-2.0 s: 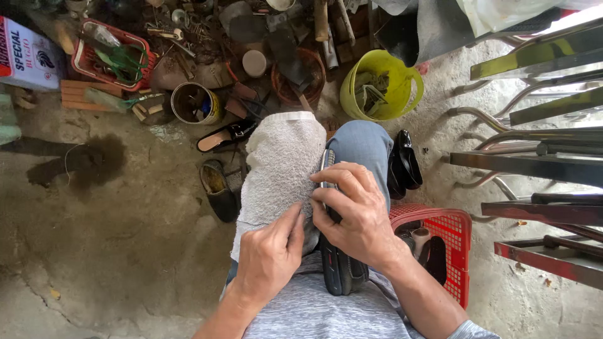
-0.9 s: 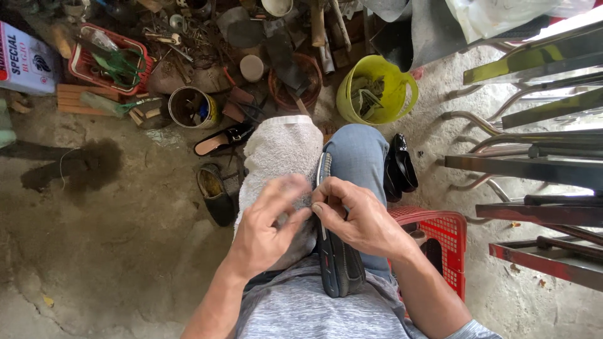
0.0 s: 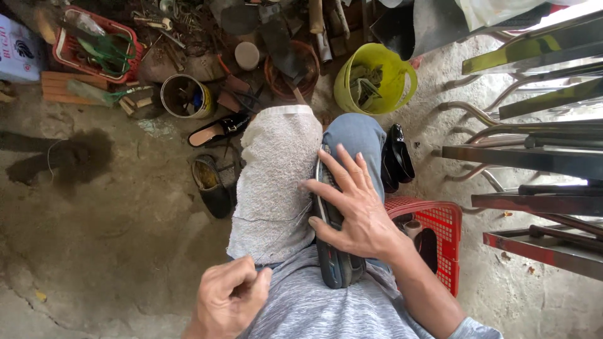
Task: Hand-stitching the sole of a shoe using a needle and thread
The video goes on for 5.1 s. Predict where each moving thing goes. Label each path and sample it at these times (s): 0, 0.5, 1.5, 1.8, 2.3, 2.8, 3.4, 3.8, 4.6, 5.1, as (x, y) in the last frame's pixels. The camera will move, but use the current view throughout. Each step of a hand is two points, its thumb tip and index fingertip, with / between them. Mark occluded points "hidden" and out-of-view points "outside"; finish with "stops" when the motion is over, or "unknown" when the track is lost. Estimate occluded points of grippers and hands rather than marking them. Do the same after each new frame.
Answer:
dark gray loafer with white sole stripe: (333, 217) (334, 217) (341, 216) (341, 216) (337, 216) (355, 228) (348, 221) (341, 219) (344, 216) (344, 214)
wooden-handled stitching awl: (259, 267) (270, 252) (289, 223) (299, 238) (306, 228) (313, 218) (321, 204) (63, 292) (214, 252) (300, 230)
black stitching thread: (278, 222) (277, 221) (246, 220) (250, 217) (248, 219) (264, 221) (285, 206) (293, 200) (256, 199) (260, 200)
left hand: (270, 271)/(242, 296) (257, 246)/(243, 237) (325, 198)/(323, 189) (308, 213)/(312, 205) (304, 216)/(308, 206) (334, 192)/(351, 188) (344, 201)/(342, 208) (39, 264)/(47, 282) (311, 215)/(310, 184) (310, 212)/(325, 198)
right hand: (314, 221)/(303, 183) (359, 244)/(351, 229) (398, 285)/(396, 289) (396, 253)/(389, 240) (348, 239)/(334, 213) (390, 234)/(357, 227) (371, 230)/(347, 206) (377, 231)/(355, 217) (417, 247)/(411, 251) (370, 247)/(361, 250)

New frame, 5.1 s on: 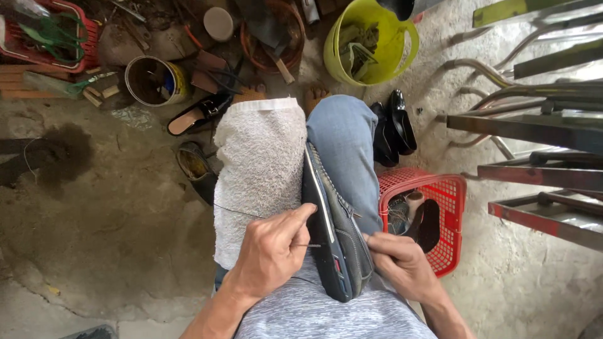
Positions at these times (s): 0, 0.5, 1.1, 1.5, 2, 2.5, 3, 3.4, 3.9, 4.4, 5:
dark gray loafer with white sole stripe: (334, 224) (340, 225) (334, 254) (334, 275) (340, 245) (362, 232) (361, 234) (363, 233) (340, 228) stops
wooden-handled stitching awl: (287, 245) (288, 246) hidden hidden hidden hidden (358, 241) (352, 239) (292, 230) (298, 223) (298, 220)
black stitching thread: (240, 213) (246, 216) hidden hidden hidden (271, 204) (271, 204) (271, 204) (271, 204) (271, 204) hidden
left hand: (297, 222)/(313, 207) (303, 223)/(313, 209) (287, 242)/(275, 165) (298, 211)/(304, 183) (317, 201)/(301, 165) (295, 242)/(299, 212) (352, 255)/(371, 231) (340, 251)/(361, 228) (292, 232)/(316, 211) (296, 229)/(321, 207) (302, 221)/(321, 206)
right hand: (367, 249)/(357, 253) (375, 261)/(352, 255) (362, 312)/(322, 247) (348, 331)/(305, 267) (380, 263)/(345, 235) (412, 255)/(389, 238) (412, 257)/(372, 232) (413, 260)/(369, 226) (355, 259)/(337, 231) (356, 258)/(338, 238) (358, 260)/(338, 238)

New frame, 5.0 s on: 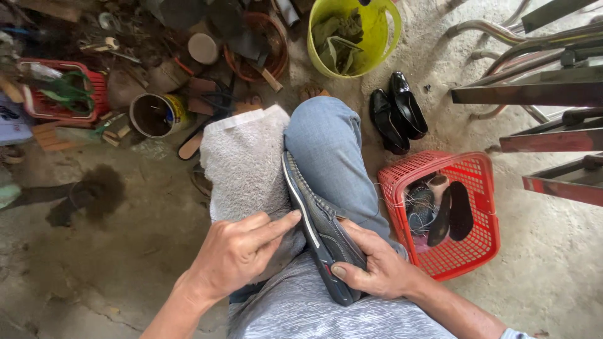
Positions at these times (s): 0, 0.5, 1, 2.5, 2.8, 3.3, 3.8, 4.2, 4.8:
dark gray loafer with white sole stripe: (324, 230) (316, 239) (316, 239) (319, 235) (320, 235) (320, 236) (318, 238) stops
wooden-handled stitching awl: (275, 232) (257, 228) (258, 231) (269, 230) (266, 229) (236, 240) (183, 270) hidden hidden
black stitching thread: hidden hidden hidden hidden hidden hidden (249, 220) (219, 238) (255, 207)
left hand: (281, 232)/(296, 214) (270, 232)/(273, 221) (272, 237)/(278, 217) (274, 230)/(289, 215) (274, 231)/(280, 225) (287, 246)/(243, 252) (211, 263)/(187, 278) (198, 251)/(191, 269) (250, 235)/(249, 237)
right hand: (336, 266)/(321, 243) (428, 219)/(438, 211) (367, 259)/(361, 256) (317, 227)/(306, 219) (329, 230)/(317, 219) (329, 232)/(317, 224) (353, 249)/(341, 251) (431, 280)/(414, 277) (403, 228)/(408, 237)

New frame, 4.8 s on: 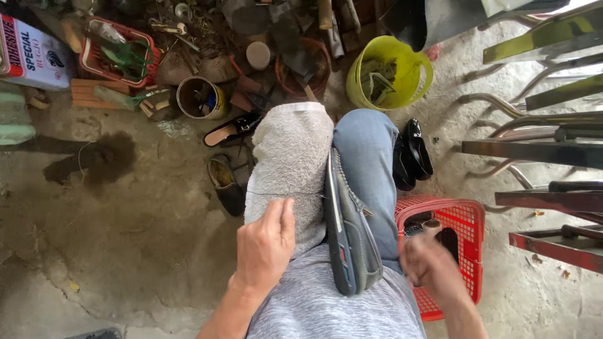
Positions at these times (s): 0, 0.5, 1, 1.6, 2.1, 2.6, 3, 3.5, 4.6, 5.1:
dark gray loafer with white sole stripe: (351, 224) (348, 235) (342, 233) (346, 231) (345, 233) (344, 231) (341, 223) (345, 222) stops
black stitching thread: (283, 194) (281, 197) (276, 195) (281, 195) (280, 195) (299, 195) (279, 194) (284, 193) (277, 198) (271, 194)
left hand: (291, 207)/(287, 210) (298, 213)/(296, 202) (301, 210)/(299, 202) (313, 215)/(309, 201) (300, 206)/(295, 196) (313, 215)/(300, 177) (314, 231)/(290, 244) (315, 269)/(292, 288) (303, 209)/(299, 192) (322, 200)/(322, 207)
right hand: (413, 242)/(415, 253) (322, 201)/(322, 189) (316, 199)/(319, 200) (323, 195)/(322, 199) (327, 206)/(331, 208) (319, 192)/(324, 196) (334, 229)/(326, 186) (343, 229)/(341, 190) (405, 266)/(393, 259) (419, 271)/(408, 240)

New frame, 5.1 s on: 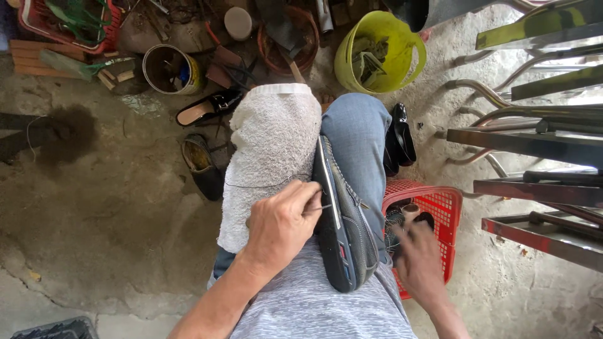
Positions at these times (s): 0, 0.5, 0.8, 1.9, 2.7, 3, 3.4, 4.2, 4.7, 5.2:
dark gray loafer with white sole stripe: (344, 217) (339, 215) (349, 219) (344, 218) (348, 215) (347, 214) (347, 213) (358, 213) (358, 214) (383, 234)
wooden-handled stitching awl: (297, 213) (285, 223) (304, 221) hidden (292, 231) (293, 233) (296, 235) (304, 242) (305, 241) (379, 264)
black stitching thread: (259, 186) (256, 188) (259, 178) (278, 192) (257, 194) (250, 196) (251, 201) (256, 206) (282, 162) (282, 162)
left hand: (315, 193)/(314, 201) (311, 195)/(309, 193) (324, 190)/(341, 196) (46, 224)/(20, 213) (300, 216)/(326, 196) (303, 207)/(320, 202) (306, 214)/(325, 202) (318, 219)/(335, 205) (326, 217)/(334, 199) (409, 248)/(425, 222)
right hand: (403, 258)/(394, 228) (352, 253)/(346, 239) (380, 254)/(364, 229) (368, 227)/(363, 208) (472, 265)/(453, 280) (407, 216)/(411, 243) (381, 240)/(372, 217) (380, 276)/(373, 260) (400, 263)/(364, 230) (414, 256)/(389, 240)

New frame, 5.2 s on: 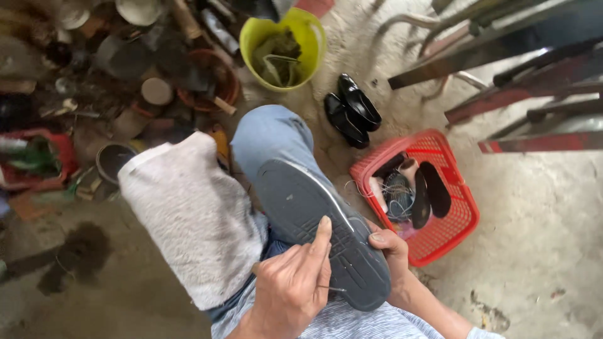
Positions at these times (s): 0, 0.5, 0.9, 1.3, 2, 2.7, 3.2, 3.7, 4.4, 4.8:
dark gray loafer with white sole stripe: (322, 234) (327, 228) (320, 229) (317, 232) (314, 232) (277, 232) (275, 228) (273, 231) (271, 249) (271, 249)
wooden-handled stitching awl: (294, 280) (159, 236) (226, 242) (289, 249) (294, 243) (242, 248) (243, 243) (234, 243) (216, 249) (219, 255)
left hand: (327, 247)/(326, 218) (183, 221)/(162, 208) (225, 249)/(218, 227) (298, 259)/(294, 237) (293, 257)/(298, 234) (246, 254)/(254, 225) (246, 253)/(254, 222) (240, 249)/(248, 222) (225, 256)/(233, 234) (232, 258)/(238, 235)
right hand: (370, 237)/(346, 231) (379, 228)/(342, 213) (370, 229)/(333, 218) (364, 229)/(331, 222) (359, 231)/(327, 225) (278, 252)/(272, 234) (280, 253)/(270, 224) (273, 264)/(267, 234) (422, 212)/(424, 198) (308, 238)/(306, 235)

